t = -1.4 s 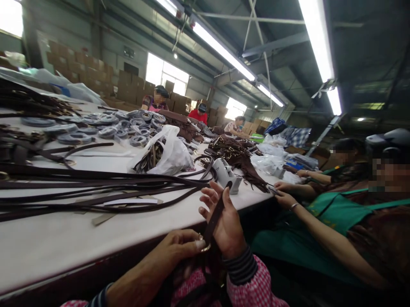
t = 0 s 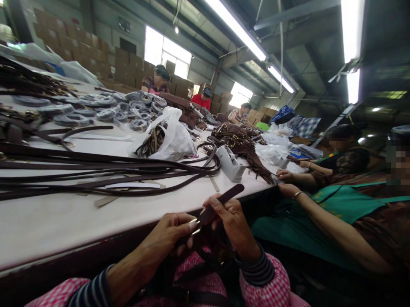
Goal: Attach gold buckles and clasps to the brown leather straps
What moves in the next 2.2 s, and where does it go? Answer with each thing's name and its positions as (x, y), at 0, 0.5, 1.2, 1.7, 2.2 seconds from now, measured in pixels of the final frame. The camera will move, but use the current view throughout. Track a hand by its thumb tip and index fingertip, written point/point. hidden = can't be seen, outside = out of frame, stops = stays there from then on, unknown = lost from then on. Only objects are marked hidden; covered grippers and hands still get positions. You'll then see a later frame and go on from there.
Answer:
long brown leather strap: (219, 203) (204, 210) (181, 224) (175, 228) (177, 233)
short brown strap with gold buckle: (193, 229) (174, 231) (159, 230) (153, 226) (155, 233)
left hand: (204, 221)/(203, 235) (183, 238)/(187, 226) (169, 239)/(169, 222) (166, 237)/(164, 224) (171, 245)/(170, 231)
right hand: (211, 196)/(205, 209) (197, 208)/(193, 216) (187, 214)/(199, 229) (184, 227)/(195, 235) (183, 229)/(195, 241)

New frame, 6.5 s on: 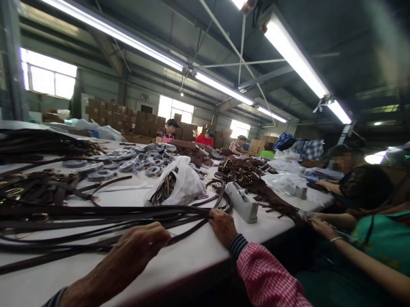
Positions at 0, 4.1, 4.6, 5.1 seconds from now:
long brown leather strap: (204, 222) hidden hidden (185, 272)
short brown strap with gold buckle: hidden (81, 196) (42, 190) (161, 271)

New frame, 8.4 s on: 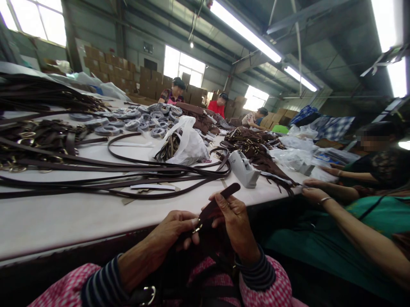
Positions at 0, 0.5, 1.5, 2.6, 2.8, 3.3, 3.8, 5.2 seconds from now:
long brown leather strap: (215, 205) (208, 211) (211, 212) (202, 211) (187, 219) (186, 218) (184, 215) (197, 216)
short brown strap with gold buckle: (190, 231) (186, 225) (188, 229) (172, 221) (167, 213) (166, 214) stops
left hand: (205, 219)/(205, 229) (198, 219)/(199, 224) (196, 228)/(197, 233) (179, 230)/(178, 213) (176, 221)/(175, 207) (184, 222)/(183, 212) (190, 220)/(187, 212) (169, 209)/(178, 218)
right hand: (216, 193)/(210, 200) (204, 204)/(201, 209) (202, 209)/(202, 214) (205, 202)/(204, 226) (196, 208)/(205, 224) (195, 203)/(197, 219) (193, 204)/(188, 216) (189, 223)/(196, 218)

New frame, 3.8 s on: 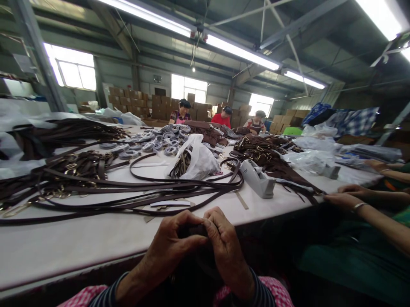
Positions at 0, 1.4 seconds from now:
long brown leather strap: (201, 230) (213, 230)
left hand: (207, 235)/(204, 227) (186, 224)/(196, 233)
right hand: (208, 218)/(204, 230) (206, 238)/(213, 233)

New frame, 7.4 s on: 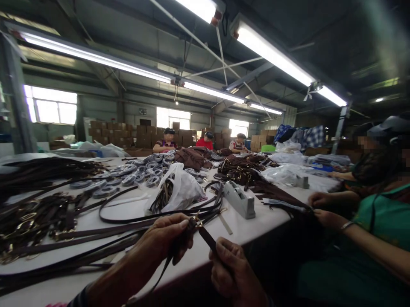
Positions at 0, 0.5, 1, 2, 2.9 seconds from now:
long brown leather strap: (209, 240) (217, 250) (213, 243) (237, 226) (198, 259)
short brown strap with gold buckle: (174, 249) (211, 243) (211, 263) (216, 267) hidden
left hand: (191, 219)/(194, 228) (209, 235)/(214, 242) (226, 263)/(227, 258) (226, 251)/(228, 274) (220, 268)/(215, 268)
right hand: (218, 242)/(214, 259) (221, 241)/(215, 260) (212, 241)/(202, 245) (231, 220)/(226, 233) (211, 263)/(205, 257)

